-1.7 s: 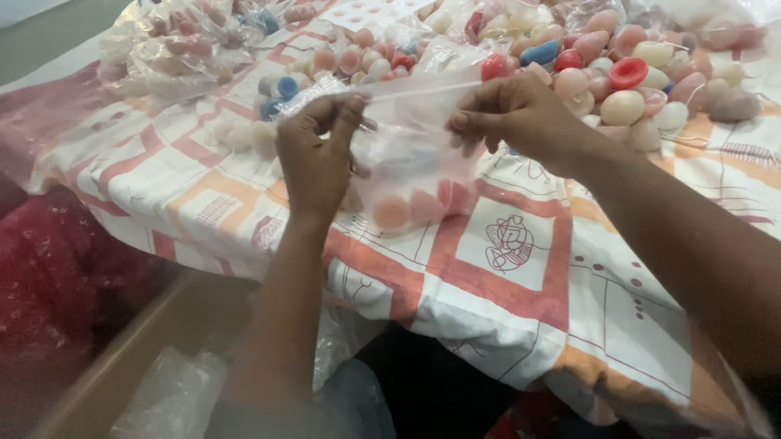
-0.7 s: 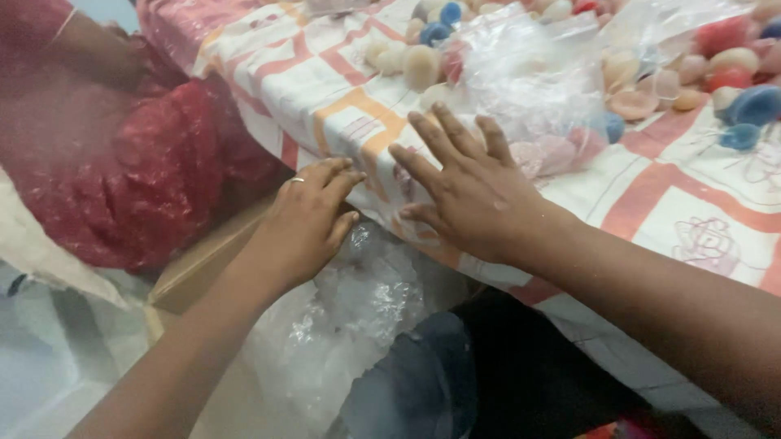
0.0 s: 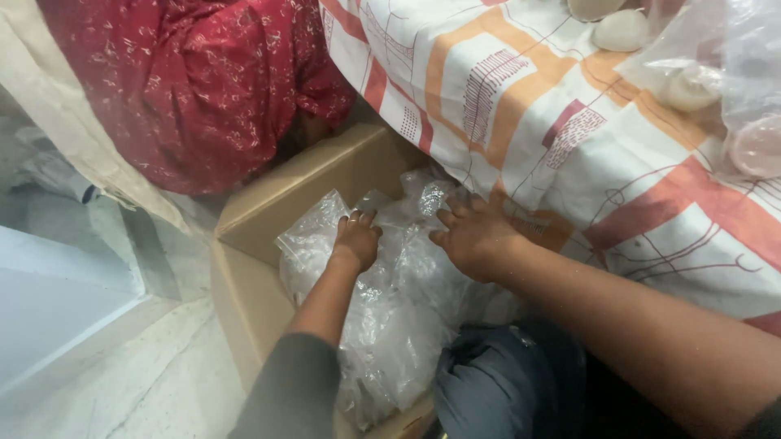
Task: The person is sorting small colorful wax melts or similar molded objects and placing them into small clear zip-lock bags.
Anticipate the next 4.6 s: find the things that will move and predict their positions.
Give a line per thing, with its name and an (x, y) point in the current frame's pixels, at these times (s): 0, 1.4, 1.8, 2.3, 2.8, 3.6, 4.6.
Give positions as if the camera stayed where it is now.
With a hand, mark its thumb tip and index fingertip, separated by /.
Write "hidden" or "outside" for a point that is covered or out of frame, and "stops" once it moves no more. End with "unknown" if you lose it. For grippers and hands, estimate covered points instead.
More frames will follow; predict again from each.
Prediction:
clear zip bag for blue wax pieces: hidden hidden hidden hidden (445, 234) outside outside
left hand: (373, 244)/(378, 233) (390, 246)/(393, 231) (420, 247)/(418, 240) (420, 240)/(416, 240) (441, 231)/(421, 211) outside outside
right hand: (458, 249)/(438, 236) (481, 265)/(459, 244) (496, 259)/(481, 251) (495, 271)/(482, 265) (454, 255)/(462, 234) outside outside

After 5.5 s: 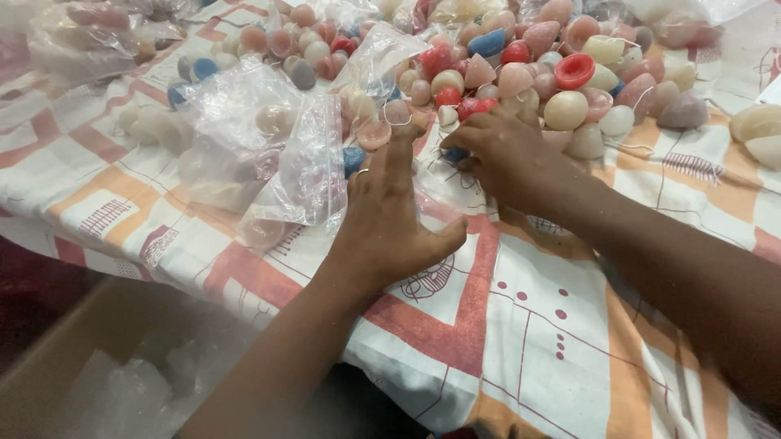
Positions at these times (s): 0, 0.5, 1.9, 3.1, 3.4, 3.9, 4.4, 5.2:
clear zip bag for blue wax pieces: (433, 213) (428, 205) (397, 211) (434, 166) (436, 168) (430, 172) (434, 174) (427, 187)
large blue wax cup: hidden hidden (374, 196) (426, 185) (426, 185) (415, 190) (416, 193) (414, 206)
small blue wax cup: (454, 154) (421, 210) (397, 214) (449, 207) (447, 207) (443, 207) (445, 208) hidden
left hand: (460, 226)/(412, 120) (453, 222)/(402, 114) (434, 217)/(369, 130) (392, 159)/(351, 103) (383, 163)/(357, 119) (362, 160)/(327, 101) (383, 158)/(341, 98) (398, 160)/(360, 103)
right hand: (467, 167)/(450, 143) (437, 196)/(421, 187) (408, 185)/(377, 159) (465, 116)/(462, 101) (467, 120)/(461, 96) (470, 125)/(464, 111) (469, 126)/(463, 111) (418, 161)/(422, 148)

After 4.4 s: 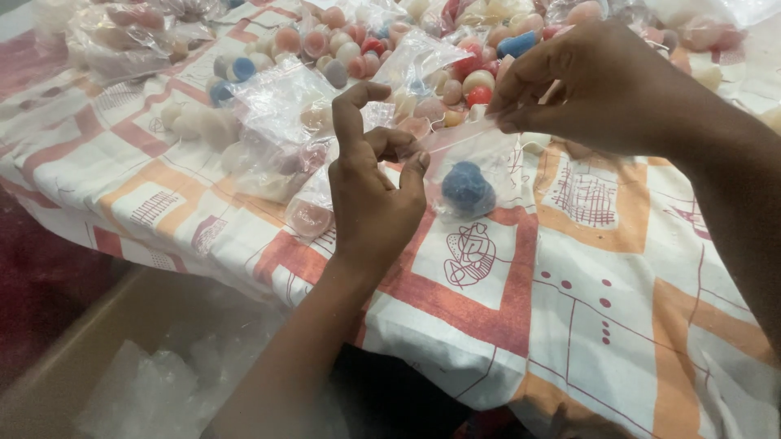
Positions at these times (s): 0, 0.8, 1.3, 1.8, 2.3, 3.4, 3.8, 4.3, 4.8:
clear zip bag for blue wax pieces: (470, 168) (465, 181) (461, 182) (459, 184) (453, 188) (445, 183) (440, 184) (446, 188) (448, 190)
large blue wax cup: (464, 184) (469, 196) (466, 200) (460, 203) (452, 206) (434, 211) (426, 211) stops
left hand: (420, 153)/(383, 92) (436, 154)/(405, 96) (430, 156)/(402, 99) (437, 154)/(395, 91) (441, 148)/(410, 87) (433, 159)/(426, 144) (433, 153)/(422, 144) (446, 158)/(434, 141) (442, 159)/(433, 145)
right hand: (506, 121)/(499, 106) (455, 156)/(459, 143) (460, 155)/(466, 142) (457, 159)/(461, 134) (455, 162)/(458, 141) (461, 155)/(468, 136) (469, 148)/(482, 134) (464, 160)/(478, 138) (465, 161)/(470, 140)

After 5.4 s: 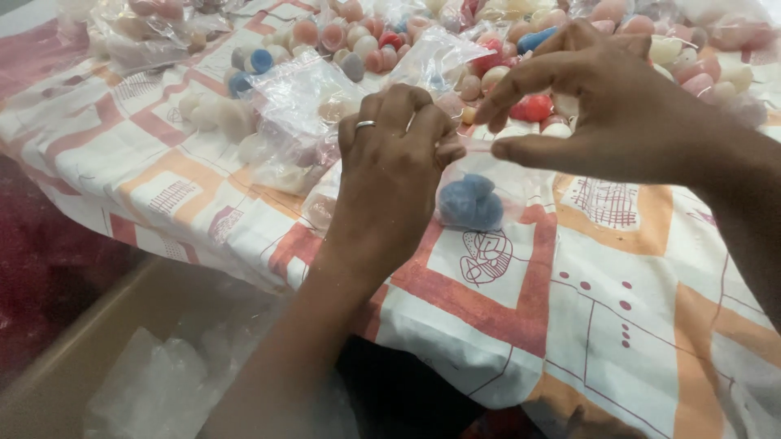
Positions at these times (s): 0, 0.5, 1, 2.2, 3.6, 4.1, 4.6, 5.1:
clear zip bag for blue wax pieces: (478, 183) (479, 198) (463, 189) (423, 186) (409, 145) stops
large blue wax cup: (459, 202) (459, 219) (437, 214) (405, 221) (402, 165) stops
small blue wax cup: (487, 212) (486, 225) (459, 227) (435, 220) (440, 150) (440, 150) (440, 150) hidden
clear zip bag for cream wax pieces: hidden hidden hidden hidden hidden hidden (218, 317) (500, 244)
left hand: (459, 148)/(447, 131) (466, 144)/(459, 130) (435, 128)/(395, 75) (368, 146)/(355, 121) (210, 332)/(213, 299) (294, 343)/(296, 319) (205, 315)/(199, 320) (503, 169)/(479, 155)
right hand: (506, 158)/(500, 128) (484, 175)/(487, 150) (513, 163)/(518, 148) (468, 133)/(491, 123) (265, 329)/(202, 304) (277, 334)/(259, 330) (237, 329)/(225, 279) (573, 213)/(574, 224)

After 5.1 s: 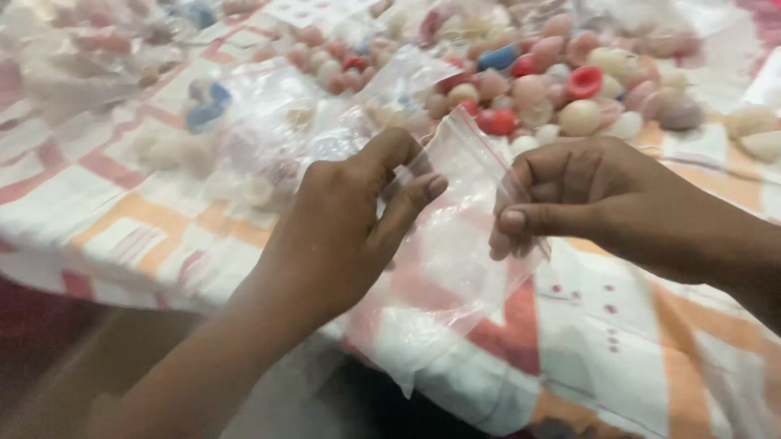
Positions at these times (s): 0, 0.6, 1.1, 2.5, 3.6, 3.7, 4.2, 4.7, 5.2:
clear zip bag for cream wax pieces: (445, 250) (562, 197) (563, 204) (541, 199) (551, 190) (557, 187) (551, 180) (533, 193) (521, 193)
cream wax dome: hidden hidden (568, 112) (568, 112) (568, 112) (568, 112) (562, 144) (556, 177) (540, 176)
left hand: (438, 180)/(418, 168) (602, 214)/(651, 90) (583, 228)/(594, 118) (584, 158)/(575, 136) (559, 166)/(554, 141) (551, 170)/(555, 147) (537, 169)/(543, 158) (570, 145)/(576, 123) (550, 133)/(546, 131)
right hand: (509, 215)/(513, 225) (629, 133)/(586, 132) (634, 151)/(585, 146) (592, 164)/(580, 144) (592, 163)/(579, 158) (597, 129)/(583, 115) (580, 149)/(577, 116) (588, 120)/(575, 137) (569, 135)/(545, 130)

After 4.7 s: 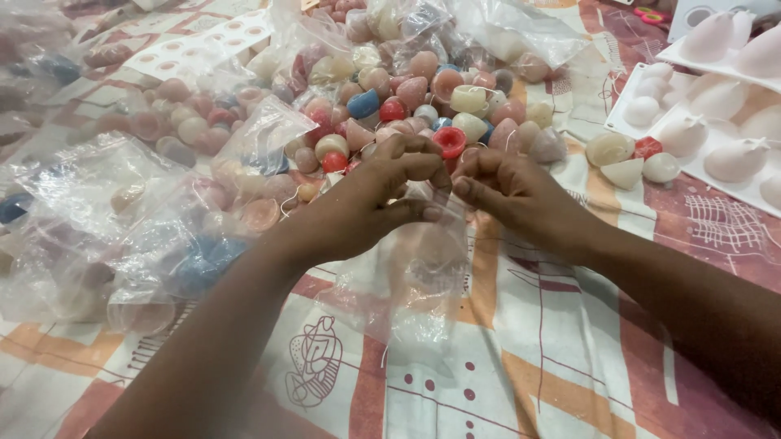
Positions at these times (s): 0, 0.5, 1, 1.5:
cream wax dome: (437, 244) (423, 241) (420, 247) (409, 274)
left hand: (436, 218)/(440, 194) (416, 205)/(416, 198) (416, 208)/(413, 188) (418, 209)/(408, 208)
right hand: (458, 184)/(453, 197) (445, 197)/(422, 190) (448, 205)/(452, 182) (448, 219)/(425, 222)

